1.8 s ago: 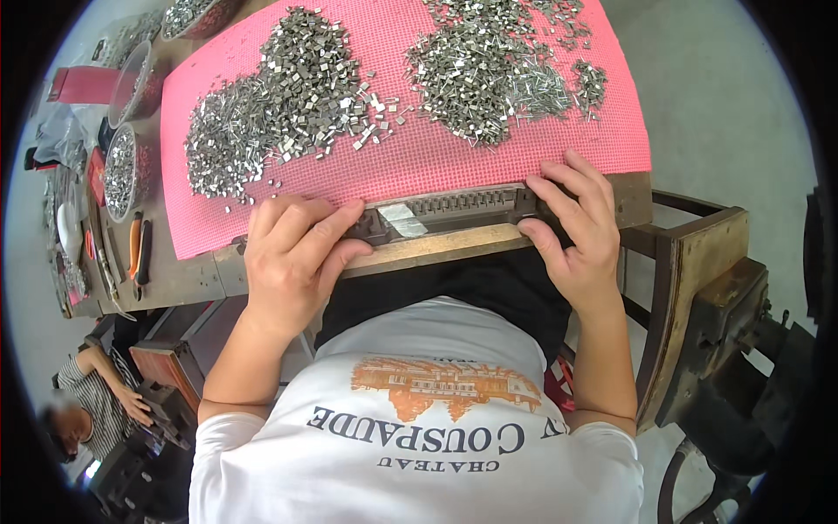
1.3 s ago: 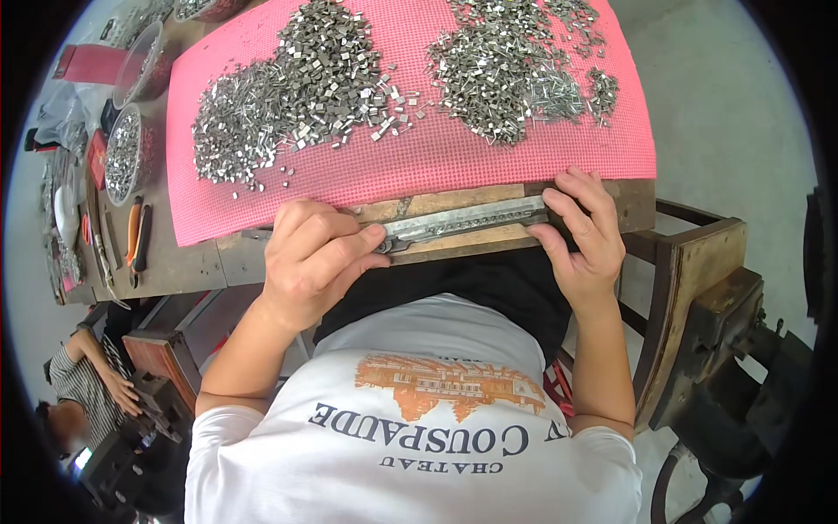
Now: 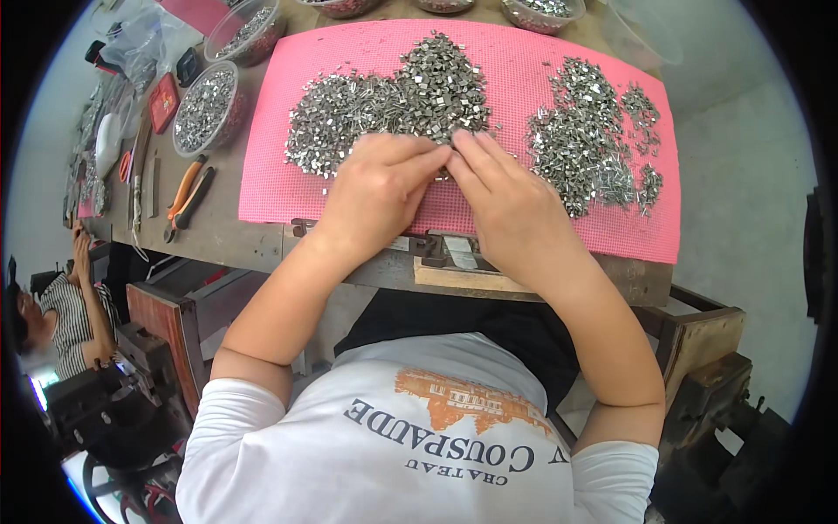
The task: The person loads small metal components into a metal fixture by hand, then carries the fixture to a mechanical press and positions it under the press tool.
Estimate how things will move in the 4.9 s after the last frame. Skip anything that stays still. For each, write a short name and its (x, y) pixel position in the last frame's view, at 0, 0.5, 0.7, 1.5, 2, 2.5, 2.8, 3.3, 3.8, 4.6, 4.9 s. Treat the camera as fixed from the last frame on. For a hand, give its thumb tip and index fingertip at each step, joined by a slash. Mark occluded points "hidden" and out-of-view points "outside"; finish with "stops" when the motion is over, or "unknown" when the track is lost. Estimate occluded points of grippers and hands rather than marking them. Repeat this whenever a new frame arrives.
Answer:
small metal component: hidden hidden hidden hidden hidden (446, 200) (446, 200) (446, 200) (446, 200) (435, 206) (431, 209)
left hand: (428, 173)/(447, 152) (414, 201)/(424, 181) (419, 211)/(429, 195) (444, 201)/(430, 195) (433, 205)/(430, 201) (429, 208)/(434, 193) (433, 205)/(435, 190) (426, 210)/(430, 194) (422, 210)/(429, 193) (430, 205)/(431, 201) (414, 215)/(415, 203)
right hand: (480, 194)/(456, 152) (535, 234)/(512, 205) (535, 223)/(522, 196) (485, 201)/(487, 186) (481, 196)/(489, 199) (481, 193)/(478, 185) (481, 192)/(478, 180) (484, 195)/(487, 179) (481, 184)/(475, 171) (479, 186)/(478, 182) (480, 213)/(476, 199)

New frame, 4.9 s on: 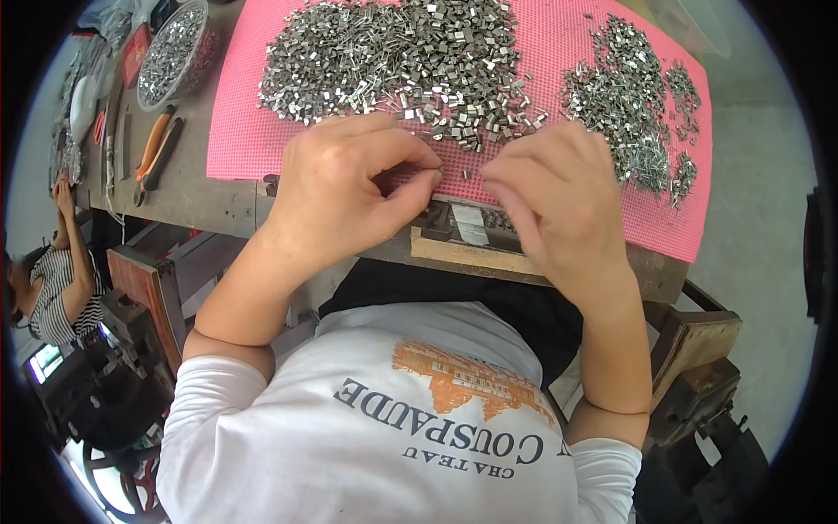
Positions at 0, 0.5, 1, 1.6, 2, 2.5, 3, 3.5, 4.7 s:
small metal component: (439, 170) (471, 202) (499, 212) (503, 224) hidden hidden hidden hidden hidden
left hand: (416, 175)/(419, 161) (447, 207)/(454, 193) (464, 231)/(491, 217) (477, 231)/(492, 211) (481, 194)/(487, 163) (489, 140)/(483, 140) (474, 163)/(479, 157) (473, 164)/(472, 156) (460, 167)/(472, 154)
right hand: (497, 180)/(495, 165) (521, 188)/(519, 179) (516, 226)/(512, 214) (545, 199)/(547, 185) (538, 173)/(540, 160) (521, 173)/(530, 173) (531, 177)/(542, 171) (522, 178)/(532, 173) (512, 161)/(518, 153)

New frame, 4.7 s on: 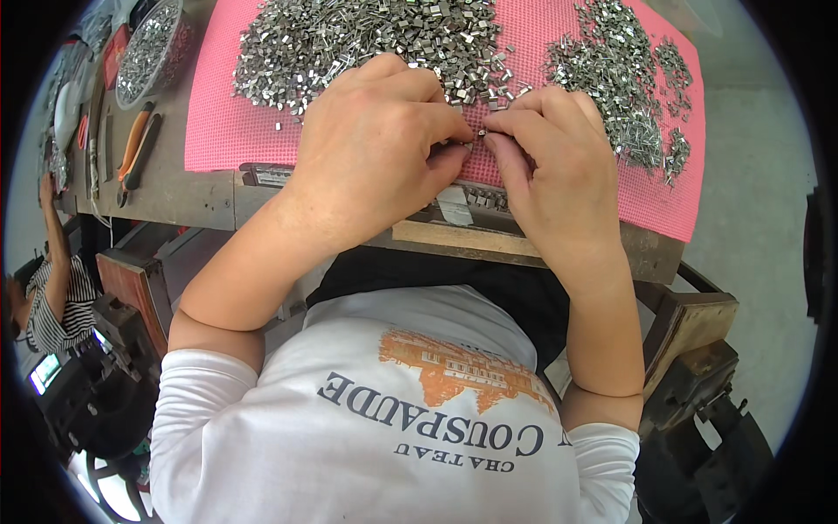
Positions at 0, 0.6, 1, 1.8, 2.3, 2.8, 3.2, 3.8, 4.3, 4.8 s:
small metal component: (481, 132) (489, 130) (484, 130) (503, 127) (516, 210) (517, 206) hidden hidden hidden hidden
small metal component: hidden hidden hidden (469, 143) (505, 208) (498, 203) hidden hidden hidden hidden
left hand: (442, 147)/(454, 133) (449, 150)/(477, 127) (448, 149)/(465, 130) (437, 145)/(451, 133) (472, 210)/(490, 199) (468, 209)/(493, 186) (469, 203)/(492, 181) (469, 205)/(496, 174) (466, 209)/(488, 196) (470, 208)/(495, 188)
right hand: (497, 139)/(502, 130) (505, 141)/(509, 132) (503, 140)/(510, 134) (519, 136)/(524, 131) (527, 216)/(534, 206) (527, 219)/(533, 206) (526, 213)/(530, 202) (534, 213)/(539, 205) outside (585, 508)/(592, 515)

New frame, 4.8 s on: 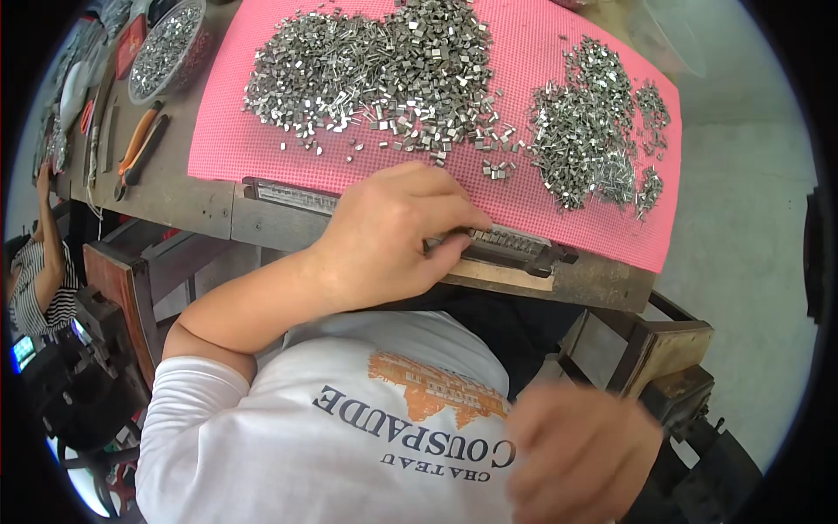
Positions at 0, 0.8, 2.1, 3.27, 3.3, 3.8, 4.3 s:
left hand: (451, 236)/(475, 219) (433, 177)/(430, 164) (479, 248)/(495, 230) (360, 204)/(379, 164) (357, 205)/(377, 166) (355, 187)/(368, 167) (321, 187)/(329, 166)
right hand: (558, 514)/(564, 520) (503, 184)/(511, 183) (523, 246)/(534, 230) (530, 243)/(531, 237) (529, 243)/(530, 237) (491, 201)/(487, 191) (508, 187)/(496, 182)

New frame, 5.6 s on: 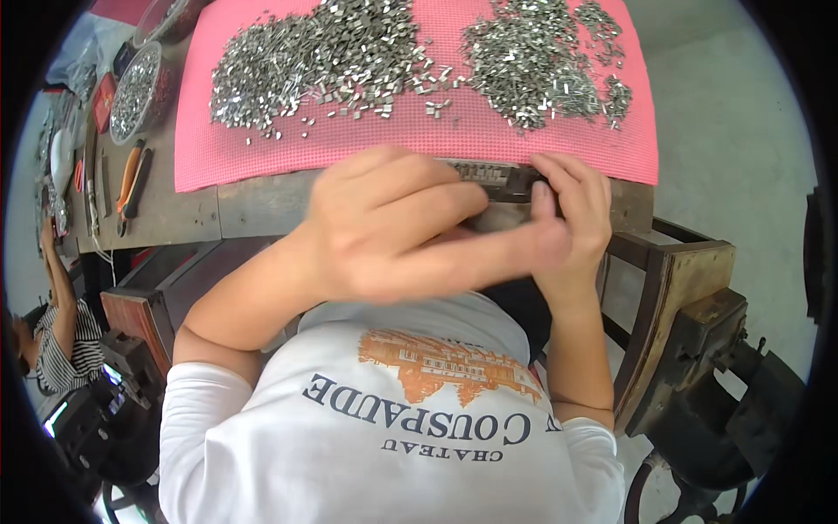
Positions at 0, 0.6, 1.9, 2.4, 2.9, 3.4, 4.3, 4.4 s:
long hinged metal fixture: (477, 178) (452, 184) (441, 181) (441, 181) (460, 185) (456, 186) (477, 189) (458, 189)
left hand: (465, 237)/(513, 228) (426, 203)/(457, 136) (425, 126)/(436, 120) (437, 141)/(449, 132) (446, 145)/(456, 134) (445, 179)/(454, 169) (442, 197)/(473, 161) (434, 203)/(469, 154)
right hand: (541, 183)/(537, 160) (498, 235)/(525, 191) (625, 150)/(625, 141) (561, 173)/(568, 159) (503, 194)/(508, 184) (501, 191)/(502, 179) (497, 207)/(498, 163) (497, 211)/(499, 162)

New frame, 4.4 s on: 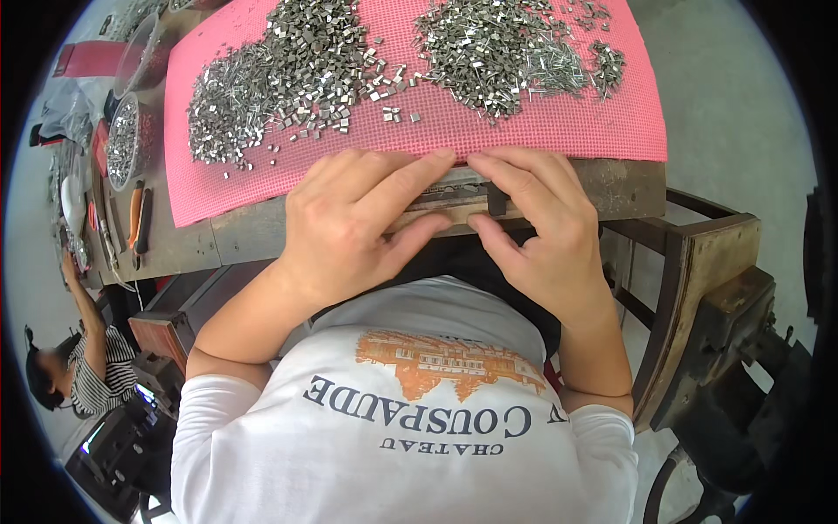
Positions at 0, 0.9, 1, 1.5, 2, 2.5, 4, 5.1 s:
long hinged metal fixture: (439, 195) (412, 200) (412, 200) (412, 200) (415, 200) (430, 199) (444, 191) (414, 199)
left hand: (419, 211)/(444, 157) (432, 89)/(429, 75) (430, 86)/(424, 75) (436, 104)/(435, 95) (449, 132)/(456, 117) (441, 132)/(442, 122) (404, 195)/(409, 188) (409, 63)/(378, 60)
right hand: (487, 212)/(478, 161) (497, 122)/(509, 129) (496, 123)/(508, 130) (514, 133)/(514, 125) (485, 185)/(477, 181) (479, 188)/(473, 183) (488, 182)/(473, 165) (489, 123)/(512, 126)

